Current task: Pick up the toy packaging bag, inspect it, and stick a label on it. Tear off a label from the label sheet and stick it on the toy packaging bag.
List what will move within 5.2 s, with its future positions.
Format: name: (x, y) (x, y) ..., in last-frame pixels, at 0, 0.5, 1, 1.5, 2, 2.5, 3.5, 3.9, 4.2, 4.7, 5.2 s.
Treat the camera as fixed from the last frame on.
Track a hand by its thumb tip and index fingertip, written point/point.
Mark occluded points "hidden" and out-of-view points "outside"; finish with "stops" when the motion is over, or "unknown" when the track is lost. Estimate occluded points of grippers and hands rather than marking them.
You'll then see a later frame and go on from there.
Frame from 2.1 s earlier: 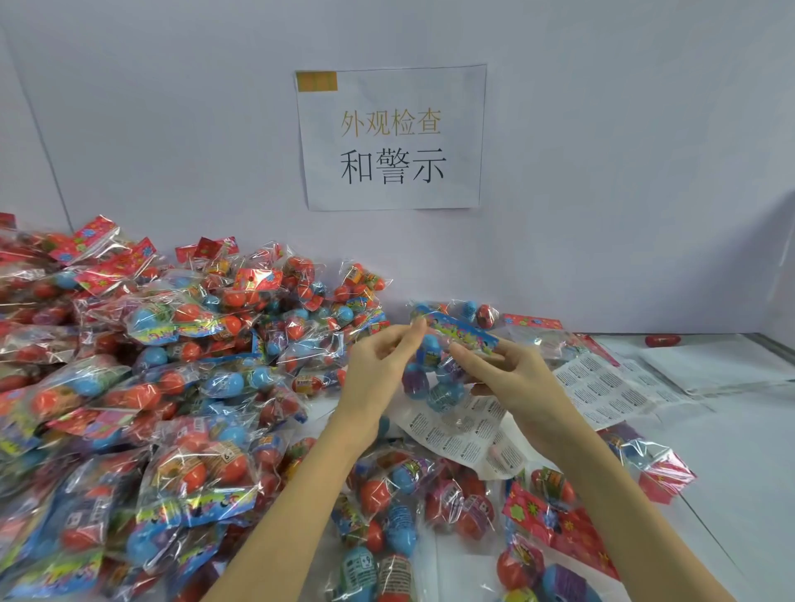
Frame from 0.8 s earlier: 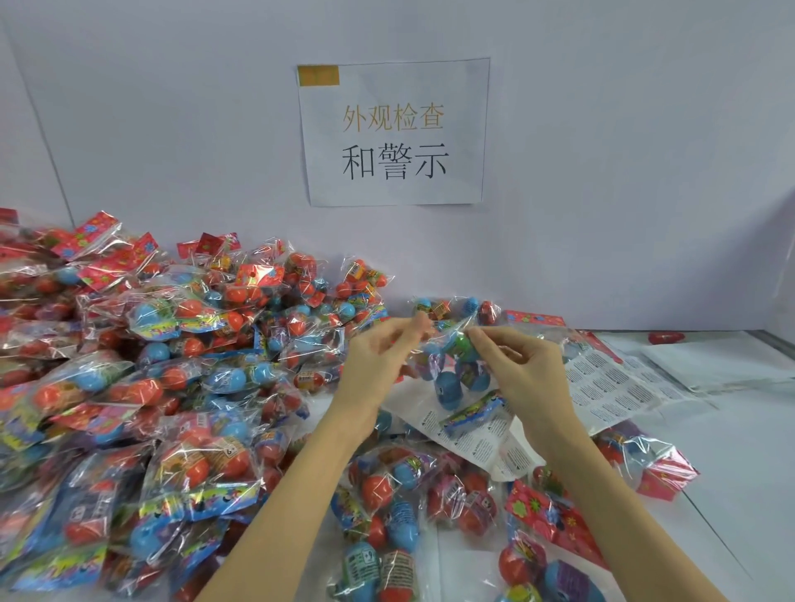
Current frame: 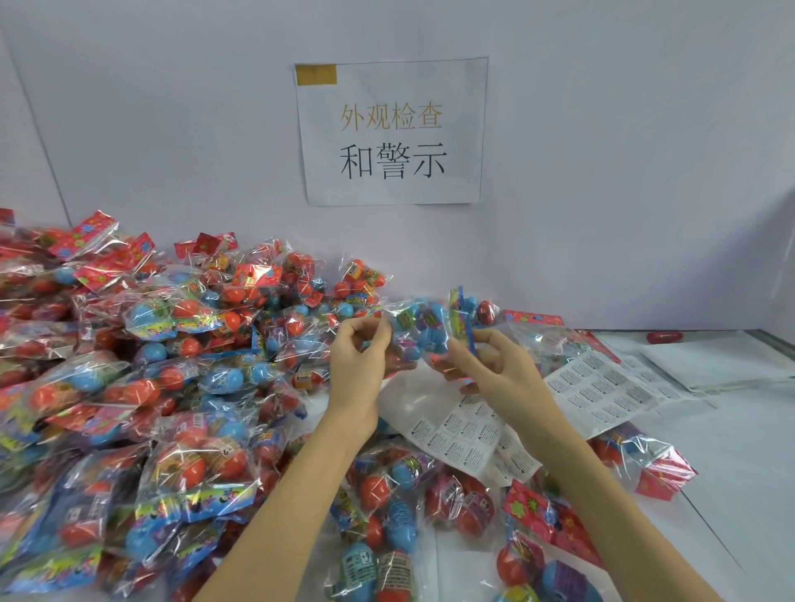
clear bag of blue toy eggs with blue header: (429, 330) (448, 326) (451, 332) (398, 318) (405, 321) (415, 321) (416, 329) (411, 332) (412, 330) (410, 331) (354, 299)
white sheet of printed labels: (457, 422) (457, 422) (457, 422) (451, 423) (466, 407) (473, 407) (478, 383) (475, 386) (470, 385) (473, 391) (486, 357)
small white printed label: hidden hidden hidden hidden hidden hidden hidden hidden hidden (451, 357) (515, 299)
left hand: (389, 325)/(386, 323) (418, 323)/(414, 331) (442, 340)/(437, 314) (383, 330)/(371, 281) (397, 341)/(411, 316) (410, 337)/(421, 320) (423, 356)/(433, 339) (430, 354)/(432, 340) (426, 351)/(424, 340) (427, 354)/(431, 342) (358, 309)/(356, 284)
right hand: (450, 343)/(451, 341) (468, 334)/(470, 331) (473, 326)/(469, 335) (461, 387)/(441, 357) (470, 358)/(459, 348) (478, 353)/(453, 351) (479, 339)/(464, 332) (447, 358)/(454, 345) (449, 354)/(444, 338) (449, 353)/(448, 342) (518, 302)/(509, 300)

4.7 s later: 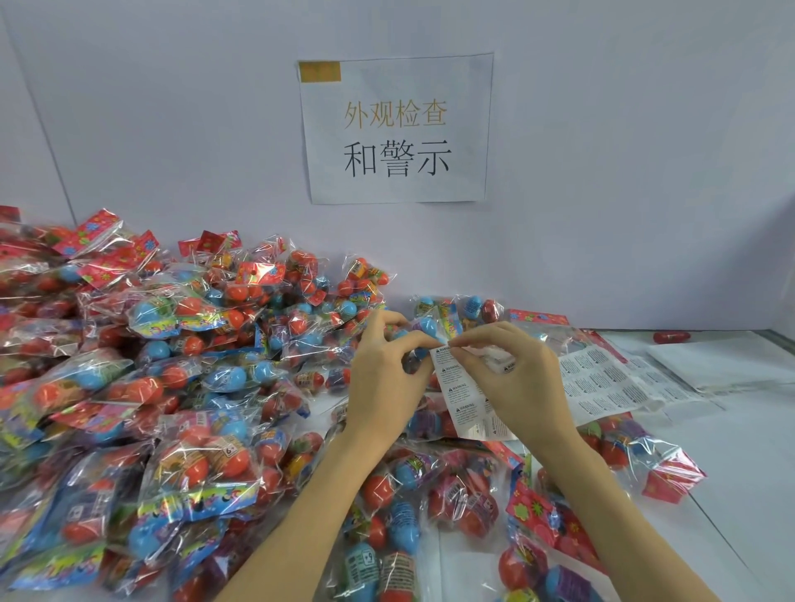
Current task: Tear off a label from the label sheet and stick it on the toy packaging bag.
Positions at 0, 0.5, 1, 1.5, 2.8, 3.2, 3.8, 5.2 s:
clear bag of blue toy eggs with blue header: (414, 330) (357, 297) (422, 317) (423, 309) (435, 309) (436, 309) (437, 311) (436, 349)
white sheet of printed labels: (478, 391) (492, 357) stops
small white printed label: (455, 356) (521, 298) (488, 319) (495, 314) (455, 341) (454, 342) (455, 334) hidden
left hand: (431, 353)/(434, 342) (362, 307)/(359, 283) (406, 317)/(419, 304) (395, 316)/(416, 309) (447, 334)/(425, 298) (450, 336)/(429, 295) (445, 336)/(425, 299) (413, 312)/(420, 320)
right hand: (453, 352)/(452, 341) (524, 301)/(514, 299) (483, 321)/(471, 324) (497, 313)/(488, 317) (469, 337)/(467, 334) (469, 338)/(466, 333) (474, 328)/(467, 327) (427, 366)/(428, 372)

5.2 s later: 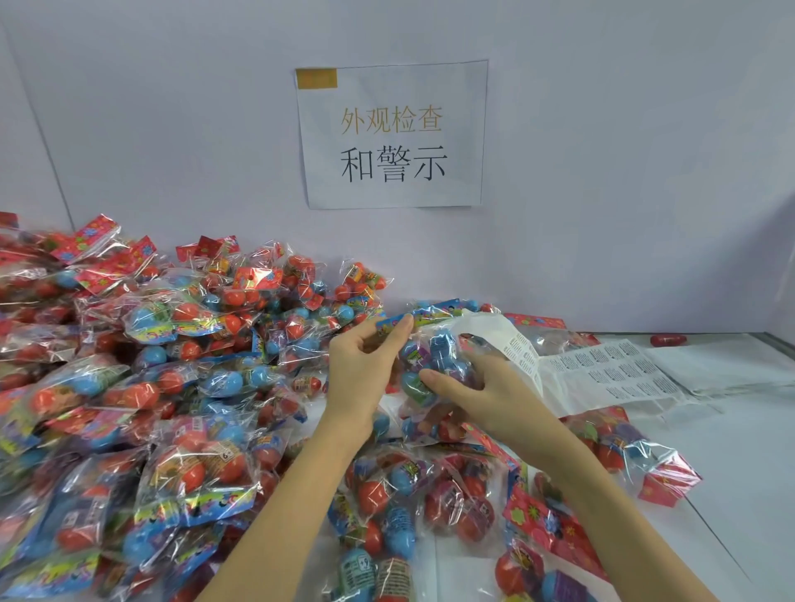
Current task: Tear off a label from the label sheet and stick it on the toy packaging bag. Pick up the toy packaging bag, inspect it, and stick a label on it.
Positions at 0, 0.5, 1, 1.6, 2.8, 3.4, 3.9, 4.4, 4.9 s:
clear bag of blue toy eggs with blue header: (432, 354) (520, 283) hidden hidden hidden hidden hidden hidden hidden
clear bag of mostly red toy eggs with blue header: (435, 428) (435, 428) (435, 428) (435, 420) (437, 366) (439, 354) (413, 334) (425, 381) (429, 336)
left hand: (409, 316)/(416, 324) (367, 315)/(386, 319) (400, 376)/(373, 338) (462, 443)/(447, 397) (423, 335)/(440, 337) (406, 322)/(418, 326) (388, 333)/(392, 336) (396, 316)/(398, 339) (362, 305)/(379, 333)
right hand: (423, 370)/(424, 377) (534, 298)/(506, 295) (514, 322)/(470, 293) (494, 335)/(465, 313) (470, 331)/(473, 368) (463, 345)/(456, 350) (445, 353)/(441, 347) (461, 338)/(438, 353) (471, 338)/(453, 333)

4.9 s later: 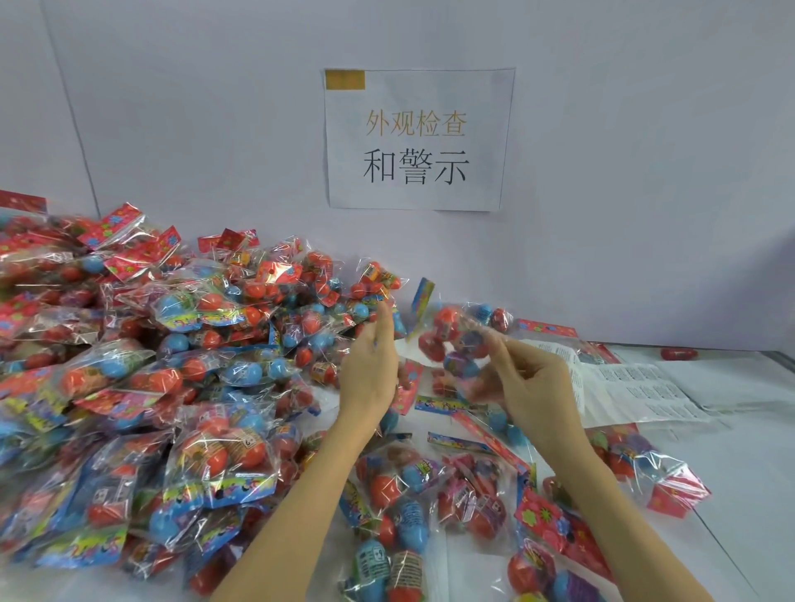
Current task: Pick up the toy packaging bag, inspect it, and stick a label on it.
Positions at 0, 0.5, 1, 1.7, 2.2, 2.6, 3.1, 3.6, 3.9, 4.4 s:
clear bag of mostly red toy eggs with blue header: (451, 338) (435, 351) (431, 357) (452, 340) (453, 337) (455, 324) (446, 333) (445, 334) (446, 339) (446, 331)
left hand: (382, 304)/(395, 333) (419, 316)/(433, 325) (407, 312)/(418, 348) (443, 336)/(434, 321) (454, 348)/(453, 309) (447, 355)/(447, 305) (438, 343)/(450, 321) (437, 345)/(449, 327) (440, 359)/(452, 342) (447, 342)/(459, 322)
right hand: (488, 342)/(470, 336) (492, 331)/(475, 322) (486, 333)/(453, 339) (476, 357)/(454, 352) (484, 345)/(455, 347) (477, 344)/(473, 318) (466, 352)/(477, 333) (462, 362)/(465, 358) (467, 360)/(466, 362) (464, 346)/(444, 345)

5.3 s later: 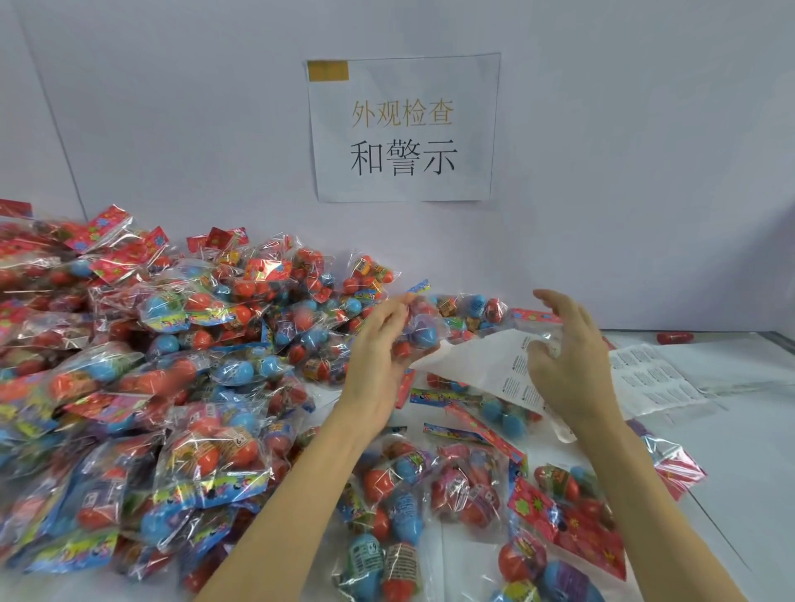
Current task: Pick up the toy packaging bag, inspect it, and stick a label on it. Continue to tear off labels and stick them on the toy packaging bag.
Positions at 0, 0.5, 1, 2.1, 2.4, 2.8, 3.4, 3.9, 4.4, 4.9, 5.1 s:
white sheet of printed labels: (503, 369) (487, 380) (474, 385) (470, 407) (468, 405) stops
clear bag of mostly red toy eggs with blue header: (419, 323) (416, 319) (414, 315) (426, 318) (427, 319) (428, 319) (407, 304) (423, 304) (422, 309) (397, 303) (389, 302)
small white printed label: hidden hidden hidden hidden hidden (455, 366) (470, 321) (452, 333) (452, 340) (460, 337) (460, 327)
right hand: (538, 347)/(531, 297) (483, 332)/(486, 322) (473, 334)/(475, 320) (469, 354)/(452, 348) (468, 358)/(447, 348) (463, 364)/(453, 359) (484, 320)/(496, 284) (469, 329)/(493, 290) (462, 337)/(481, 302) (468, 334)/(493, 295) (473, 325)/(497, 295)

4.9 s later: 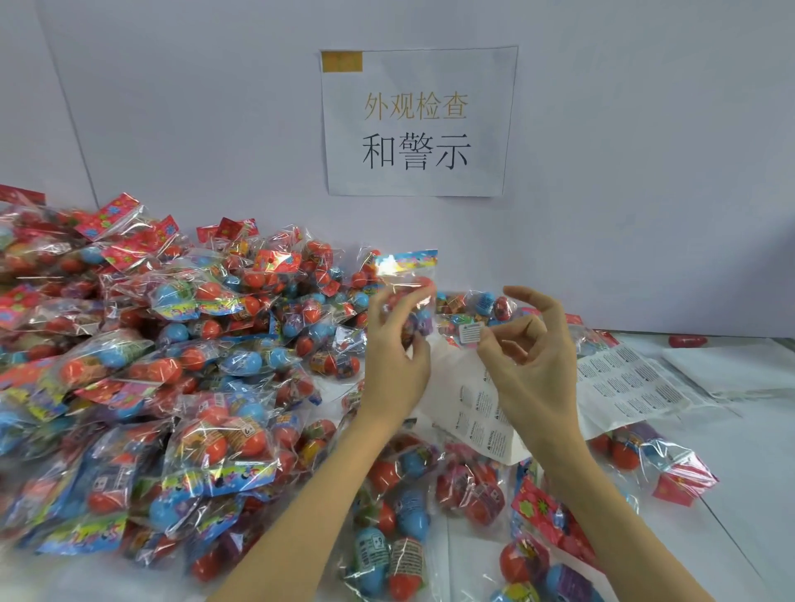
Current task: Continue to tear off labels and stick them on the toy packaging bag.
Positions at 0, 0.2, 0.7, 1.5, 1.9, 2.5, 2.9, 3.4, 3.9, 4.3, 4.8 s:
clear bag of mostly red toy eggs with blue header: (407, 298) (399, 297) (434, 302) (438, 303) (443, 303) (455, 304) (445, 305) (492, 335) (470, 336) (570, 332) hidden
small white printed label: (471, 334) (472, 324) (461, 331) (465, 333) (465, 338) (475, 334) hidden hidden hidden (564, 332) hidden
left hand: (418, 334)/(432, 287) (421, 324)/(420, 272) (454, 336)/(454, 282) (456, 321)/(454, 281) (462, 331)/(460, 284) (466, 330)/(461, 275) (465, 311)/(464, 300) (484, 340)/(485, 330) (470, 347)/(461, 316) (403, 355)/(403, 343) (391, 347)/(385, 320)
right hand: (480, 331)/(506, 293) (485, 322)/(510, 292) (476, 328)/(497, 297) (474, 329)/(495, 301) (475, 323)/(508, 293) (489, 315)/(470, 338) (455, 349)/(461, 326) (503, 313)/(482, 318) (495, 313)/(482, 316) (577, 314)/(575, 308) (651, 292)/(617, 274)

